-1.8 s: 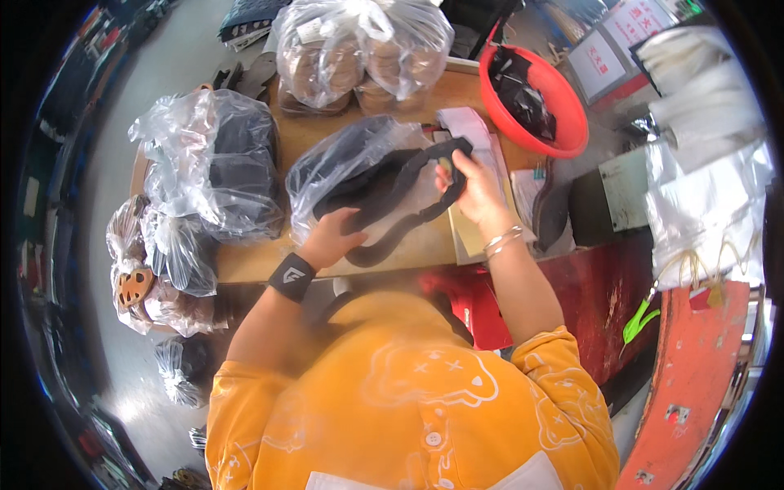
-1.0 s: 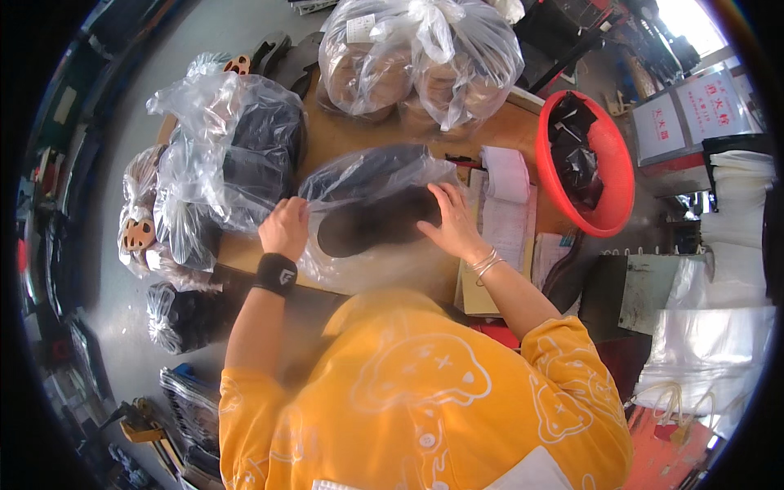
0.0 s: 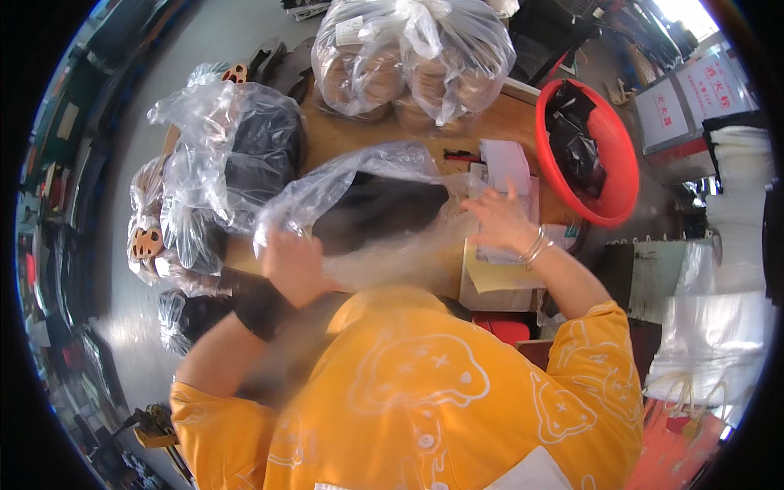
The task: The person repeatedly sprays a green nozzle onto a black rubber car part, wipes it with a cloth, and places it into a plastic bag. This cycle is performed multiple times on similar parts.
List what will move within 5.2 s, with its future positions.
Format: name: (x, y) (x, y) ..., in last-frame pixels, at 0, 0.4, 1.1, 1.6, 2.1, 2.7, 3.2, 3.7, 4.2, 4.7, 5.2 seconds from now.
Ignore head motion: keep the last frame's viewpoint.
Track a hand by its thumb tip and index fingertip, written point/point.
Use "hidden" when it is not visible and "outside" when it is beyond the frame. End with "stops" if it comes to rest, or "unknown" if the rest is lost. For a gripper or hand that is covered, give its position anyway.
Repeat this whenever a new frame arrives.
clear plastic bag for black insoles: (355, 202) (387, 190) (387, 190) (380, 179) (378, 182) (397, 198) (412, 208) (355, 178) (356, 186) (366, 194) (339, 196)
clear plastic bag full of black insoles: (243, 149) (243, 149) (243, 149) (243, 149) (243, 149) (243, 149) (258, 156) (247, 144) (251, 155) (252, 168) (250, 163)
left hand: (332, 270)/(310, 249) (261, 240)/(256, 243) (381, 91)/(409, 86) (351, 213)/(318, 163) (395, 189)/(396, 171) (240, 227)/(209, 202) (269, 122)/(257, 92) (250, 138)/(253, 116) (236, 185)/(222, 140) (257, 147)/(269, 140) (265, 210)/(268, 156)
right hand: (470, 231)/(471, 204) (566, 108)/(569, 106) (442, 181)/(444, 73) (384, 169)/(378, 173) (375, 218)/(367, 173) (395, 191)/(400, 168) (426, 212)/(427, 197) (372, 170)/(362, 171) (359, 177)/(359, 177) (377, 173)/(371, 172) (318, 200)/(325, 189)

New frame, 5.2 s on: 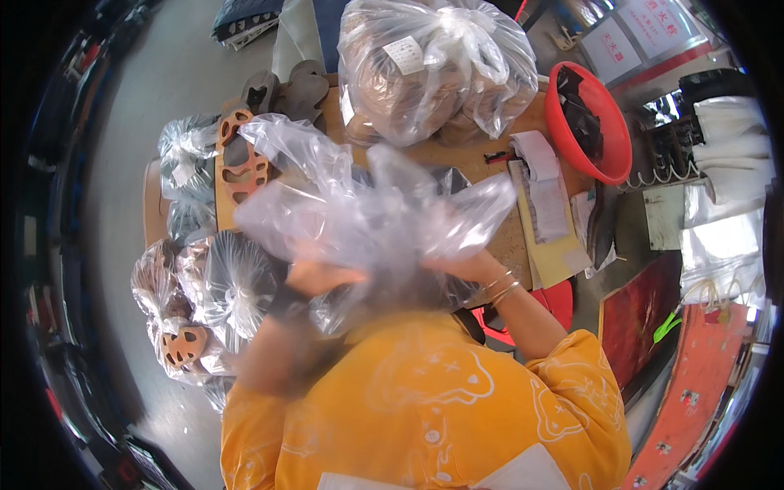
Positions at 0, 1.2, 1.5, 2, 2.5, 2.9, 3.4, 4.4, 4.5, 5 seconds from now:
clear plastic bag for black insoles: (426, 233) (443, 256) (443, 239) (439, 246) (431, 235) (426, 245) (431, 261) (432, 241) (435, 243) (436, 235)
clear plastic bag full of black insoles: (337, 233) (345, 233) (344, 231) (341, 233) (334, 237) (348, 236) (344, 237) (329, 251) (331, 253) (339, 245)
left hand: (365, 275)/(342, 215) (424, 203)/(425, 196) (415, 199)/(423, 184) (426, 224)/(422, 207) (410, 222)/(410, 215) (387, 253)/(395, 225) (386, 191)/(403, 203) (390, 216)/(383, 183) (393, 220)/(392, 188) (396, 256)/(392, 237)
right hand: (427, 247)/(429, 234) (417, 223)/(416, 182) (427, 162)/(427, 152) (423, 166)/(423, 159) (406, 271)/(382, 257) (340, 232)/(337, 218) (415, 223)/(416, 208) (400, 216)/(386, 214) (398, 189)/(388, 186) (434, 185)/(449, 170)

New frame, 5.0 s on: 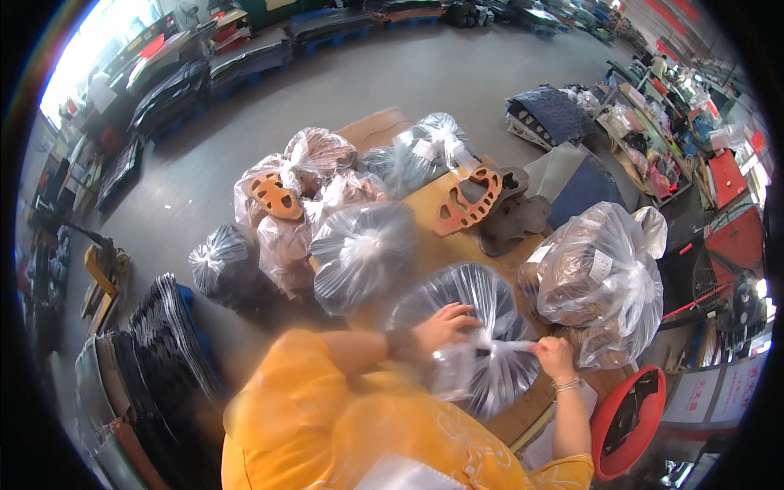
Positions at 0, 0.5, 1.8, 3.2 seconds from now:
clear plastic bag full of black insoles: (447, 306) (449, 303) (463, 301) (462, 299)
left hand: (462, 352)/(475, 341) (508, 348)/(517, 308) (488, 344)/(501, 336) (471, 356)/(489, 349)
right hand: (527, 347)/(541, 350) (512, 367)/(518, 364) (507, 351)/(510, 336) (508, 330)/(502, 327)

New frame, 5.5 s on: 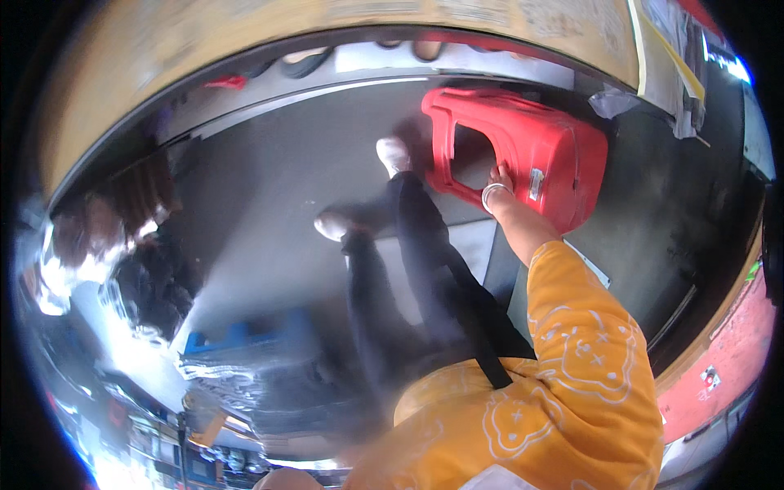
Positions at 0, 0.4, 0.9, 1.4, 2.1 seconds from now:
red plastic stool: (521, 153) (467, 157) (358, 172) hidden hidden
right hand: (492, 204)/(488, 191) (406, 202)/(403, 191) (374, 40)/(373, 28) (429, 137)/(408, 126) unknown

